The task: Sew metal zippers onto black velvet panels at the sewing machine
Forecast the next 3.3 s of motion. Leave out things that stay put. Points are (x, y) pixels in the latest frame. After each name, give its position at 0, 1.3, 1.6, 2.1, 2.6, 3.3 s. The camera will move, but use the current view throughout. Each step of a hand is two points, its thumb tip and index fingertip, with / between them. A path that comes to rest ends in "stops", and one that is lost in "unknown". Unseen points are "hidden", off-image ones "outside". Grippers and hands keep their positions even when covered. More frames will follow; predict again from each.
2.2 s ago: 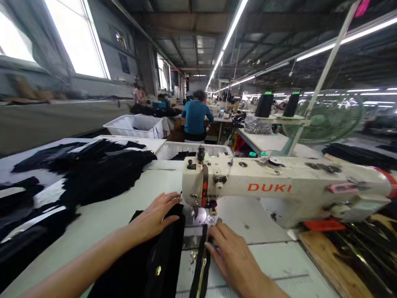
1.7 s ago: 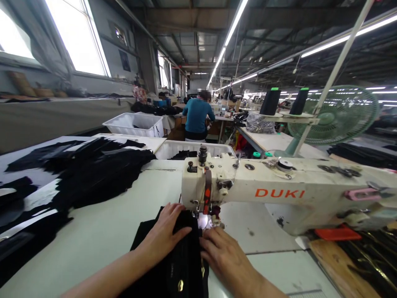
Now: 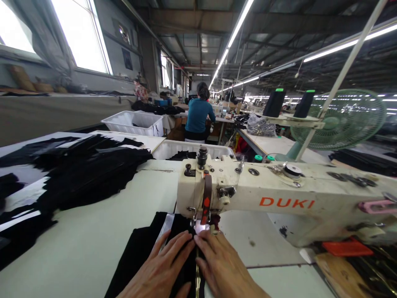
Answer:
black zipper with gold teeth: (198, 279) (196, 272) (196, 271) (197, 282) (236, 267) outside
black velvet panel with white label: (152, 252) (149, 246) (150, 246) (145, 283) (142, 276) outside
left hand: (181, 277)/(198, 246) (180, 267)/(197, 234) (180, 263)/(198, 234) outside (139, 294)/(151, 278) outside
right hand: (198, 258)/(193, 236) (202, 247)/(193, 234) (204, 244)/(193, 232) outside (262, 272)/(259, 291) outside

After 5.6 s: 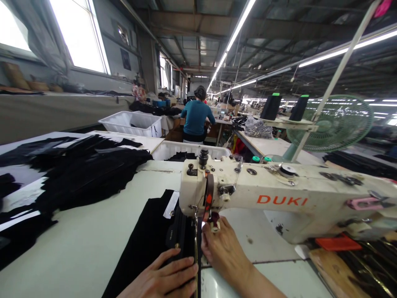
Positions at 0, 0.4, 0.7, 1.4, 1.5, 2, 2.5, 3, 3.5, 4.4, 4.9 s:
black zipper with gold teeth: (197, 252) (198, 260) (198, 267) (197, 248) (197, 245) (196, 241) (195, 234) (196, 233) (196, 234) (166, 263) (199, 261)
black velvet panel with white label: (155, 240) (153, 246) (155, 252) (155, 237) (155, 234) (159, 219) (159, 209) (161, 204) (161, 203) (215, 254) (241, 249)
left hand: outside/(202, 290) outside/(208, 296) outside (186, 296)/(201, 283) (187, 291)/(201, 277) (185, 296)/(205, 245) (183, 288)/(198, 237) (185, 280)/(196, 230) (186, 278)/(197, 229) (128, 194)/(129, 188) (107, 190)/(103, 198)
right hand: (207, 234)/(200, 230) (207, 228)/(201, 226) (204, 216)/(201, 216) (208, 244)/(195, 233) (208, 242)/(195, 229) (212, 244)/(195, 237) (210, 246)/(196, 245) (211, 240)/(196, 232) (211, 239)/(197, 231) (189, 284)/(186, 270) (211, 265)/(198, 250)

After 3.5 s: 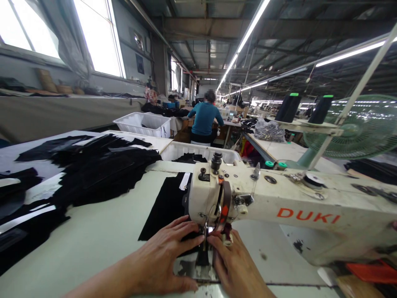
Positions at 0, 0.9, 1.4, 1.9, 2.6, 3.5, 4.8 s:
black zipper with gold teeth: (204, 244) (171, 273) (207, 275) (203, 292) (203, 296) (205, 281) (205, 274)
black velvet panel with white label: (169, 207) (225, 270) (254, 267) (254, 275) (255, 280) (253, 264) (252, 256)
plain black velvet panel: hidden hidden (111, 171) (156, 265) (152, 266) (160, 254) (158, 249)
left hand: (193, 294)/(205, 238) (136, 195)/(137, 188) (117, 189)/(113, 197) outside/(195, 296) (194, 295)/(212, 267) (194, 291)/(204, 258) (197, 273)/(208, 244)
right hand: (221, 251)/(205, 240) outside/(192, 284) (220, 281)/(206, 262) (209, 291)/(202, 265) (213, 285)/(201, 258) (218, 277)/(204, 256) (215, 262)/(202, 241)

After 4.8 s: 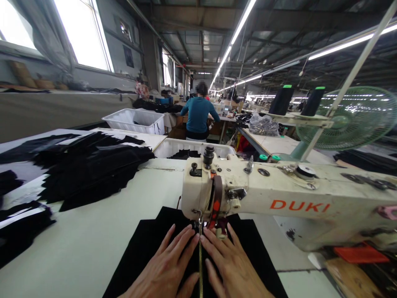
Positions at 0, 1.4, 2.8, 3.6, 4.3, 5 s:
black zipper with gold teeth: (201, 269) (205, 284) outside stops
black velvet panel with white label: (247, 248) (256, 286) outside outside outside outside
plain black velvet panel: (152, 248) (143, 288) outside outside outside outside
left hand: (193, 269)/(203, 240) outside outside outside outside outside
right hand: (210, 256)/(197, 237) outside outside outside outside outside

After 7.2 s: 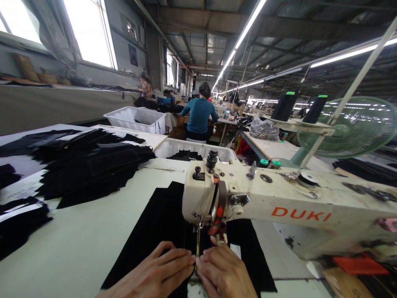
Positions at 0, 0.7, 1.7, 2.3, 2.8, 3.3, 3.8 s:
black velvet panel with white label: (245, 244) (243, 238) hidden (244, 232) stops
plain black velvet panel: (158, 230) (160, 213) (160, 217) stops
left hand: outside/(207, 264) (187, 267)/(199, 242) (189, 269)/(199, 243) (187, 242)/(198, 236) (185, 247)/(198, 241) (185, 250)/(208, 251) (172, 253)/(199, 247)
right hand: (204, 260)/(196, 270) (204, 243)/(201, 232) unknown

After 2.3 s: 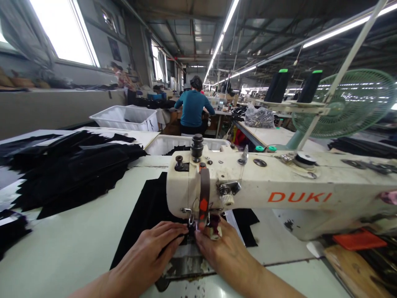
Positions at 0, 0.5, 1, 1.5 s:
left hand: (182, 239)/(193, 231) (180, 244)/(194, 236) (178, 248)/(204, 246) (166, 252)/(195, 242)

